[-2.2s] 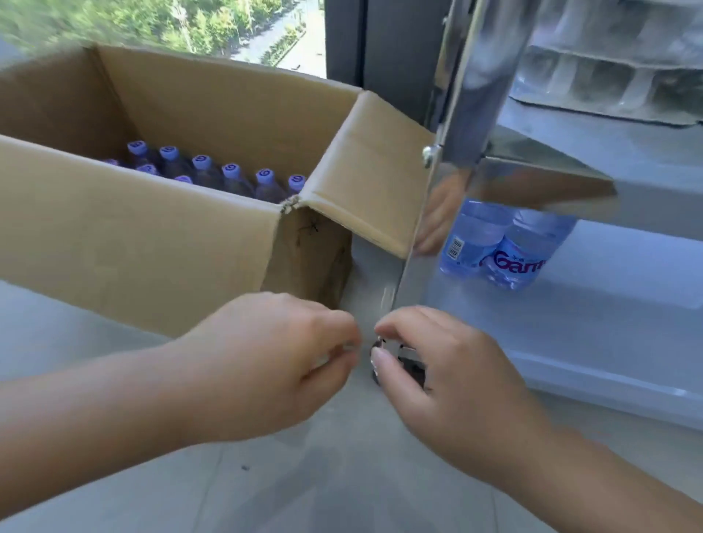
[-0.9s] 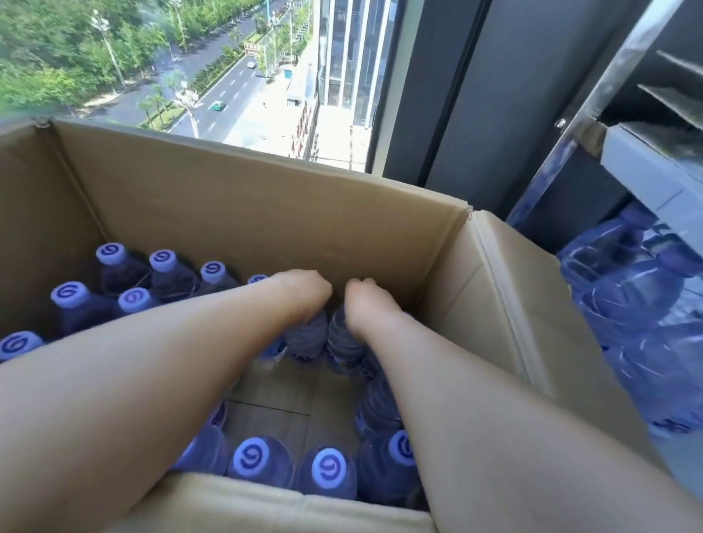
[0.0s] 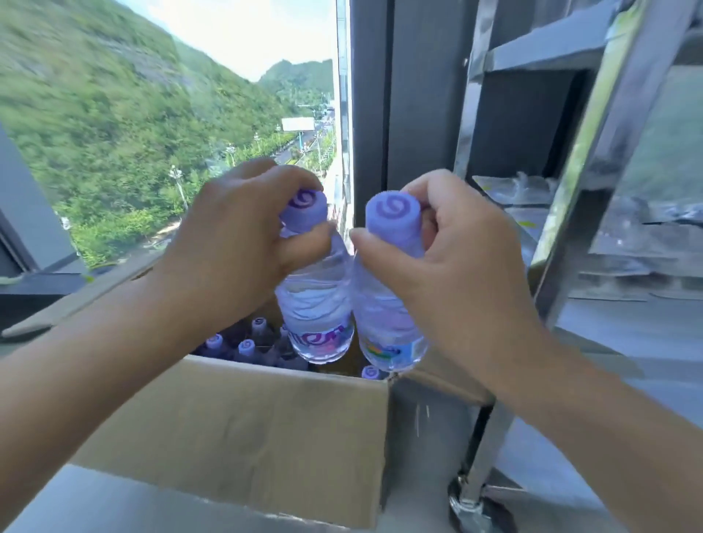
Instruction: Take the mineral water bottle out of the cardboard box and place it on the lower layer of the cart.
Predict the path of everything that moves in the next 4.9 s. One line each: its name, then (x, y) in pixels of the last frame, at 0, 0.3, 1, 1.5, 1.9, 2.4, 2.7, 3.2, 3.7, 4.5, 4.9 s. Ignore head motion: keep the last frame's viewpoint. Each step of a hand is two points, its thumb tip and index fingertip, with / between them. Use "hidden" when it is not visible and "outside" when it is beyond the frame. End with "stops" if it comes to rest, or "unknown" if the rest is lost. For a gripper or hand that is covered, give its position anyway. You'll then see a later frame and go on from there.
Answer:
clear water bottle with purple cap: (314, 284) (518, 489) (697, 503) (596, 424) (543, 410) (534, 389) (527, 381) (536, 387) (532, 376) stops
clear water bottle with purple cap: (390, 288) outside outside (676, 444) (638, 428) (598, 396) (591, 389) (596, 392) (598, 402) stops
left hand: (333, 221)/(320, 193) (557, 380)/(489, 345) outside/(623, 394) (612, 414)/(547, 370) (556, 470)/(517, 433) (550, 446)/(503, 414) (542, 433)/(498, 409) (551, 462)/(505, 413) (508, 513)/(479, 509) (318, 380)/(311, 369) unknown
right hand: (352, 229)/(393, 229) (584, 388)/(609, 371) (702, 437)/outside (629, 425)/(653, 399) (594, 458)/(654, 400) (572, 436)/(616, 397) (565, 429)/(616, 395) (578, 442)/(625, 403) (518, 490)/(503, 461) (354, 377)/(368, 370) unknown

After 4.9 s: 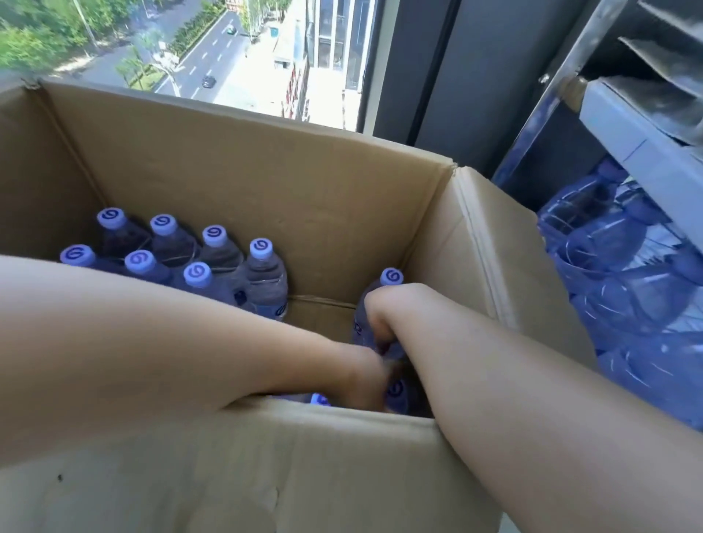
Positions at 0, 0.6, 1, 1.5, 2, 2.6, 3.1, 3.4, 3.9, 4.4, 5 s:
clear water bottle with purple cap: (382, 384) (367, 387) (367, 366) hidden hidden outside outside outside outside outside outside
clear water bottle with purple cap: (382, 347) (386, 345) (390, 327) hidden hidden outside outside outside outside outside outside

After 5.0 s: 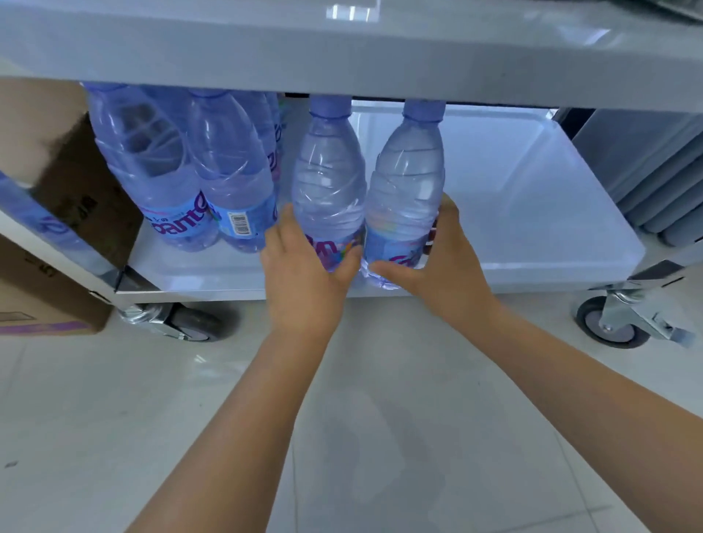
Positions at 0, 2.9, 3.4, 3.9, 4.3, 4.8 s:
clear water bottle with purple cap: (328, 187) (302, 70) (263, 123) stops
clear water bottle with purple cap: (404, 196) hidden (303, 127) stops
left hand: (362, 243)/(300, 201) (341, 127)/(308, 121) (298, 229)/(301, 226) outside outside outside

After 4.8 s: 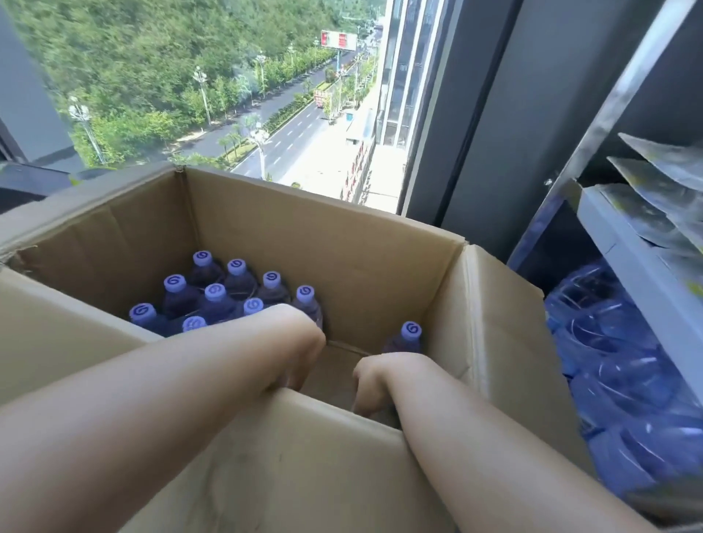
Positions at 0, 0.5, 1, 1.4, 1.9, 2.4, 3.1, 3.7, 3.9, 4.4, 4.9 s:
clear water bottle with purple cap: hidden (284, 411) (298, 415) (287, 430) (294, 436) (310, 374) hidden outside outside outside outside
clear water bottle with purple cap: hidden (331, 424) (332, 422) (331, 434) (333, 427) (352, 402) hidden outside outside outside outside
left hand: (288, 390)/(284, 368) (310, 421)/(317, 394) (315, 402)/(313, 378) (306, 428)/(301, 388) (288, 414)/(302, 386) (340, 326)/(326, 307) unknown
right hand: (347, 420)/(359, 402) (334, 440)/(331, 399) (334, 423)/(324, 405) (335, 423)/(329, 408) (342, 396)/(332, 385) (335, 356)/(346, 350) unknown

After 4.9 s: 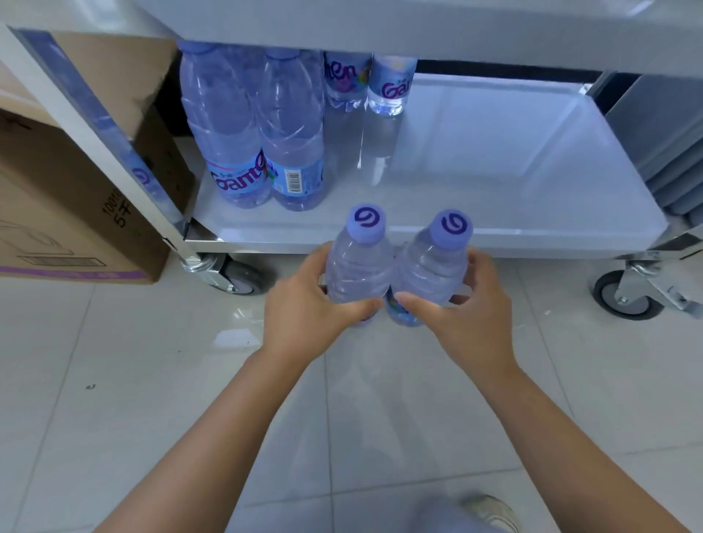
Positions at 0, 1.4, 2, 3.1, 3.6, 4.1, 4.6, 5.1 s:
clear water bottle with purple cap: (359, 264) (366, 123) (354, 70) (352, 70) hidden hidden hidden hidden
clear water bottle with purple cap: (428, 269) (429, 130) (406, 75) (403, 69) hidden hidden hidden hidden
left hand: (378, 303)/(353, 253) (375, 171)/(340, 146) (352, 139)/(321, 110) (368, 172)/(357, 121) (244, 277)/(226, 257) unknown
right hand: (400, 297)/(442, 255) (398, 187)/(444, 131) (383, 136)/(411, 109) (388, 173)/(386, 119) (271, 220)/(281, 227) unknown

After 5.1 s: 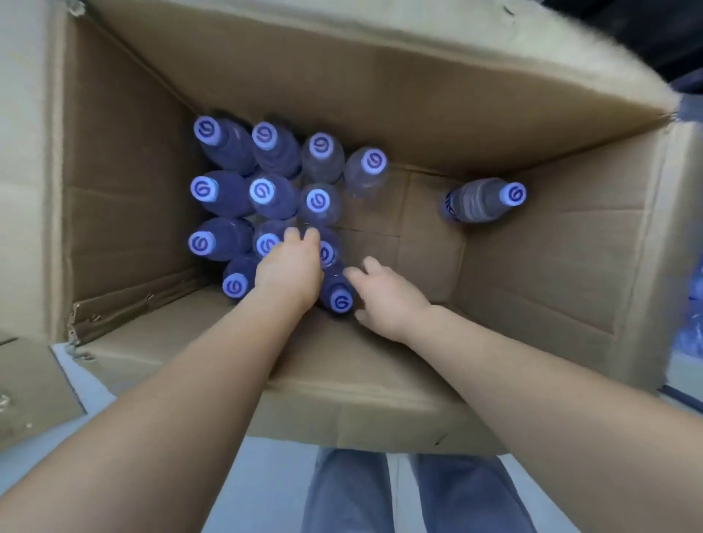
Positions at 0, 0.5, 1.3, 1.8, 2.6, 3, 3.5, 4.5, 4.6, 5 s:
clear water bottle with purple cap: (327, 248) (333, 253) (527, 519) outside outside outside outside outside outside outside
clear water bottle with purple cap: (338, 292) (346, 289) outside outside outside outside outside outside outside outside
left hand: (312, 264)/(307, 233) (332, 254)/(322, 227) outside outside outside outside outside outside outside outside
right hand: (356, 303)/(347, 272) (350, 294)/(342, 274) outside outside outside outside outside outside outside outside

